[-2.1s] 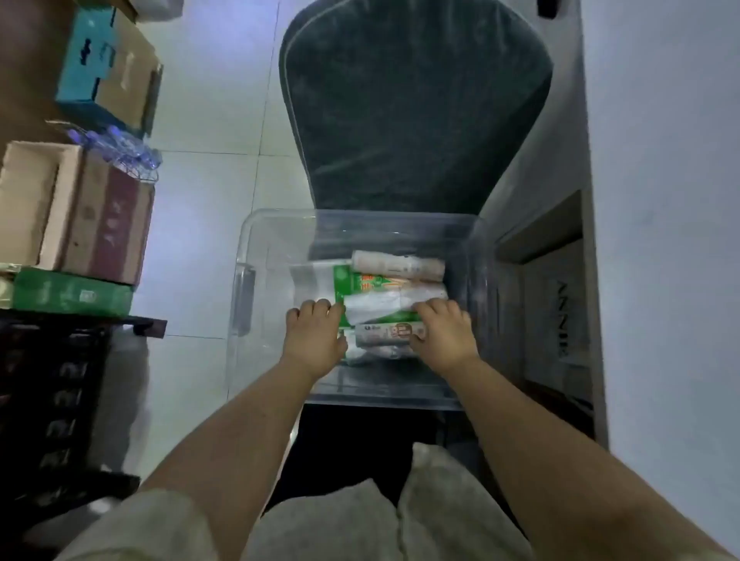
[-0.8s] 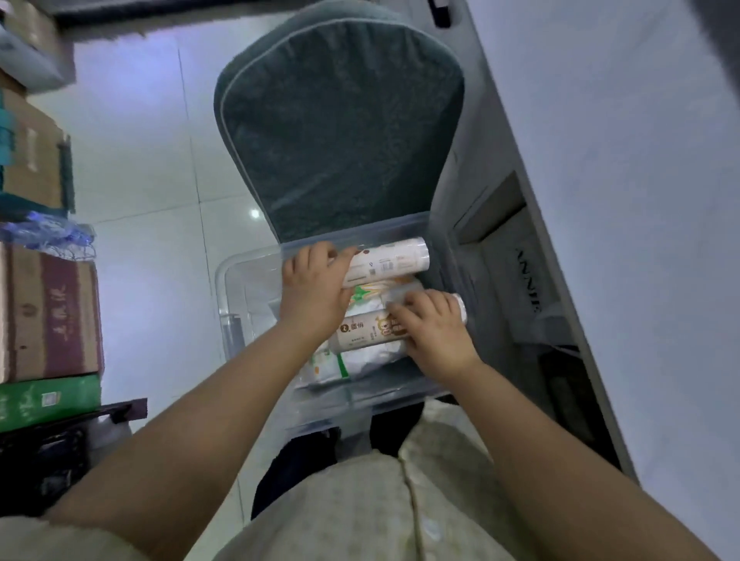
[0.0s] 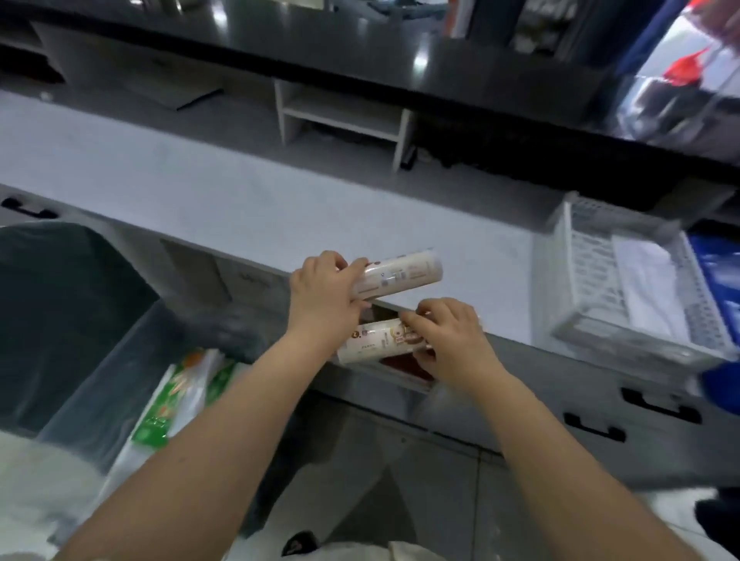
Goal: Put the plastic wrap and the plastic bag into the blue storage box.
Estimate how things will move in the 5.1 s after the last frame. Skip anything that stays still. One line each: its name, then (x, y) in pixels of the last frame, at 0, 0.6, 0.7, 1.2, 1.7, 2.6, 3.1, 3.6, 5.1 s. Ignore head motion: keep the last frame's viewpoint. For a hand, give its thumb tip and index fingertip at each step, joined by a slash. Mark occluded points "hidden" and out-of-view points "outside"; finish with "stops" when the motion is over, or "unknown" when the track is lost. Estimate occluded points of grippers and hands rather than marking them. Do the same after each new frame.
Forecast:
printed plastic wrap roll: (382, 278) outside outside outside outside outside outside outside hidden
printed plastic wrap roll: (393, 338) outside outside outside outside outside outside outside hidden
left hand: (364, 299)/(362, 261) outside outside outside outside outside outside outside (268, 461)/(237, 440)
right hand: (420, 360)/(409, 319) outside outside outside outside outside outside outside (317, 411)/(283, 391)

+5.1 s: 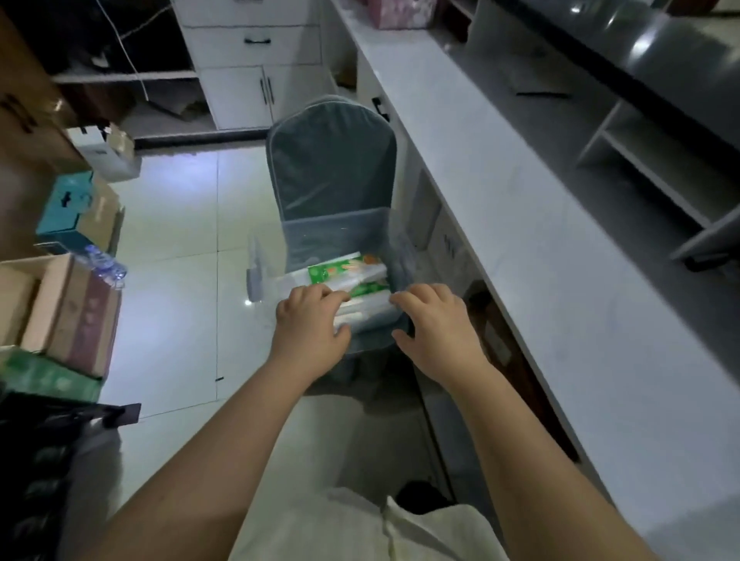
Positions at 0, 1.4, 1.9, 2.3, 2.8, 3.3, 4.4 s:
rubber-banded bundle of clear plastic bags: (353, 279) (355, 271) (346, 260) (344, 262) (346, 214) (384, 191) outside
folded bundle of clear plastic bags: (364, 310) (364, 310) (359, 306) (364, 317) (360, 255) (401, 219) outside
left hand: (346, 322)/(346, 295) (353, 279)/(348, 272) (339, 271)/(337, 265) (334, 274)/(334, 269) (332, 226)/(334, 222) (370, 205)/(378, 200) outside
right hand: (396, 329)/(392, 295) (366, 296)/(360, 291) (363, 304)/(353, 294) (367, 310)/(360, 309) (368, 260)/(357, 254) (387, 223)/(382, 219) outside

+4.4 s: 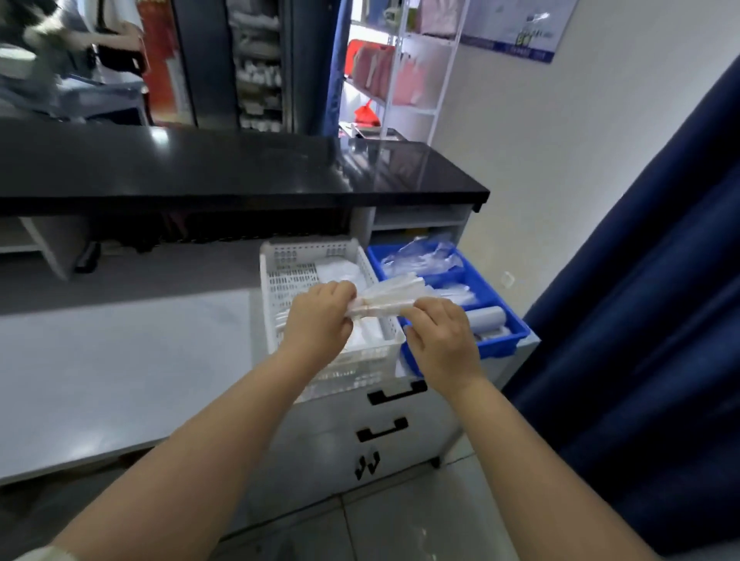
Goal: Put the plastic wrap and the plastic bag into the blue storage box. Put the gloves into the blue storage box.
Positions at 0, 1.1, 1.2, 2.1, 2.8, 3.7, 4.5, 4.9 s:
rubber-banded bundle of clear plastic bags: (372, 297) (435, 243) (432, 242) (452, 265) (437, 281) stops
folded bundle of clear plastic bags: (410, 307) (427, 303) (426, 305) (477, 276) (448, 295) stops
small stack of clear plastic bags: (451, 295) (451, 295) (451, 295) (472, 280) hidden hidden hidden hidden
left hand: (342, 317)/(348, 299) (422, 250)/(425, 240) (420, 251)/(422, 239) (443, 271)/(445, 260) (442, 284)/(438, 275) (335, 308)/(323, 299) outside outside
right hand: (417, 327)/(409, 314) (437, 311)/(416, 294) (437, 313)/(415, 295) (484, 279)/(470, 272) (441, 294)/(427, 288) (352, 299)/(335, 287) outside outside

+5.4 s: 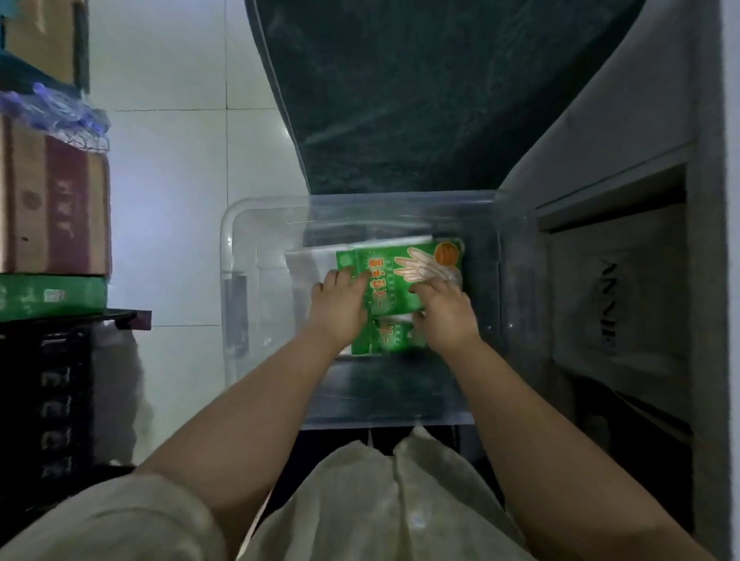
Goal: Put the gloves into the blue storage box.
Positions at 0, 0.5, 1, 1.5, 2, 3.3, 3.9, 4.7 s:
green pack of disposable gloves: (397, 278) (405, 281) (399, 326) (407, 301) (409, 317) hidden hidden hidden
left hand: (359, 309)/(365, 270) (389, 287)/(388, 256) (375, 326)/(393, 308) (399, 304)/(407, 261) (385, 311)/(399, 298) unknown
right hand: (418, 313)/(413, 286) (434, 309)/(426, 282) (447, 323)/(440, 305) (441, 301)/(435, 290) (449, 309)/(442, 292) unknown

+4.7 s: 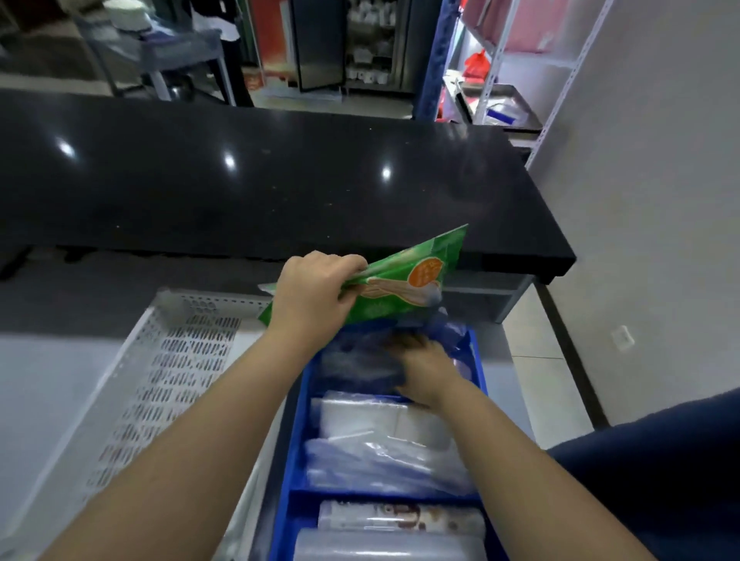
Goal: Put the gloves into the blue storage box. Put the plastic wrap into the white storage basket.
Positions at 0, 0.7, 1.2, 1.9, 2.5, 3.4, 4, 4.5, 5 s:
green pack of disposable gloves: (376, 289) (361, 301) (414, 327) (388, 328) (384, 333) stops
crumpled clear plastic gloves: (382, 356) (394, 363) (435, 383) (407, 365) (396, 382) (386, 378) stops
left hand: (350, 288)/(359, 267) (340, 297)/(345, 269) (391, 325)/(401, 306) (370, 353)/(370, 338) (380, 388)/(369, 396) outside outside outside outside
right hand: (394, 373)/(389, 342) (411, 379)/(393, 361) (454, 417)/(443, 397) (398, 367)/(384, 351) (415, 389)/(411, 399) (56, 494)/(50, 468) outside outside outside

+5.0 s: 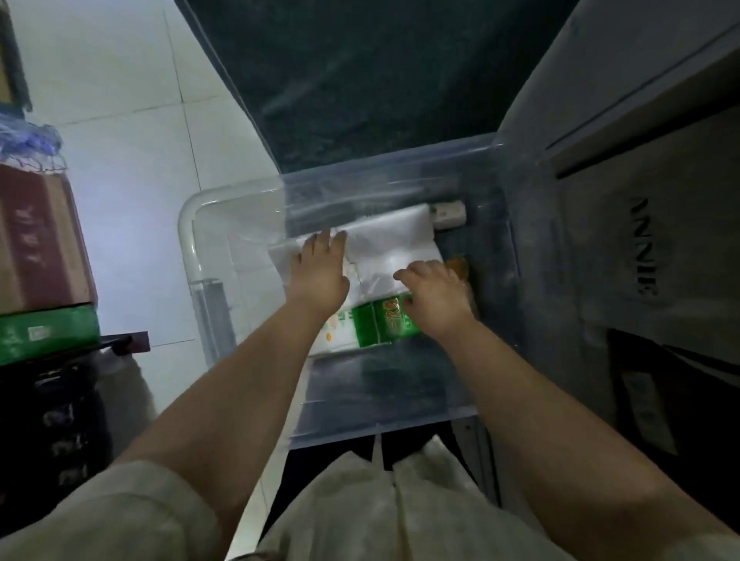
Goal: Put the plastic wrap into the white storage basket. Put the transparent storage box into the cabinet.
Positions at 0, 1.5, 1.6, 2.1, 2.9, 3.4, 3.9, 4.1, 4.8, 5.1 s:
long bundle of white plastic bags: (353, 237) (366, 246) (385, 240) (667, 516) hidden outside outside stops
long bundle of white plastic bags: (364, 281) (399, 301) (413, 304) outside hidden hidden outside outside outside outside
left hand: (338, 278)/(337, 231) (349, 258)/(360, 242) (365, 258)/(378, 238) outside unknown
right hand: (409, 298)/(398, 275) (407, 318)/(390, 298) (427, 338)/(403, 307) outside unknown

